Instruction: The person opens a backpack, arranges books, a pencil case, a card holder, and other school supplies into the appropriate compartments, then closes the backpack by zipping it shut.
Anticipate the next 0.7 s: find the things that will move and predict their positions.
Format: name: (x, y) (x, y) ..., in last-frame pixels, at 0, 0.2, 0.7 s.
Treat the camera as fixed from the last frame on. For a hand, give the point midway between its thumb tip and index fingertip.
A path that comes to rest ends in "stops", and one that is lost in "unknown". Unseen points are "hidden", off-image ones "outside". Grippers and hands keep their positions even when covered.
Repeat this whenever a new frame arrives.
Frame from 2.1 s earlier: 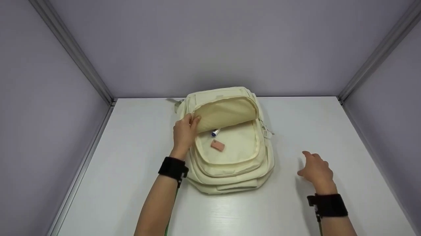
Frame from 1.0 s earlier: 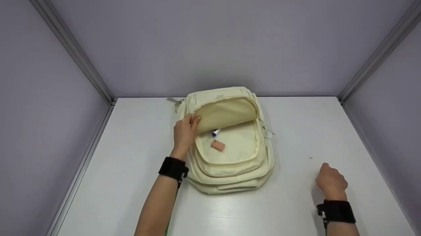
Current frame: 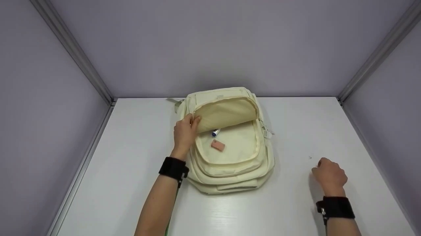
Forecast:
right hand: (317, 168) (308, 160) (265, 137)

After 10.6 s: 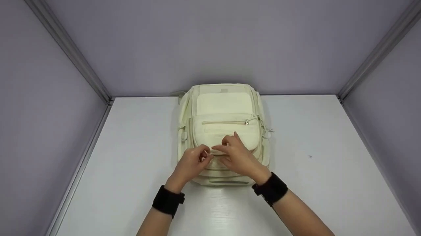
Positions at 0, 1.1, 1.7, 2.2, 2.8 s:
right hand: (216, 152) (219, 157) (222, 158) (236, 159) (254, 155)

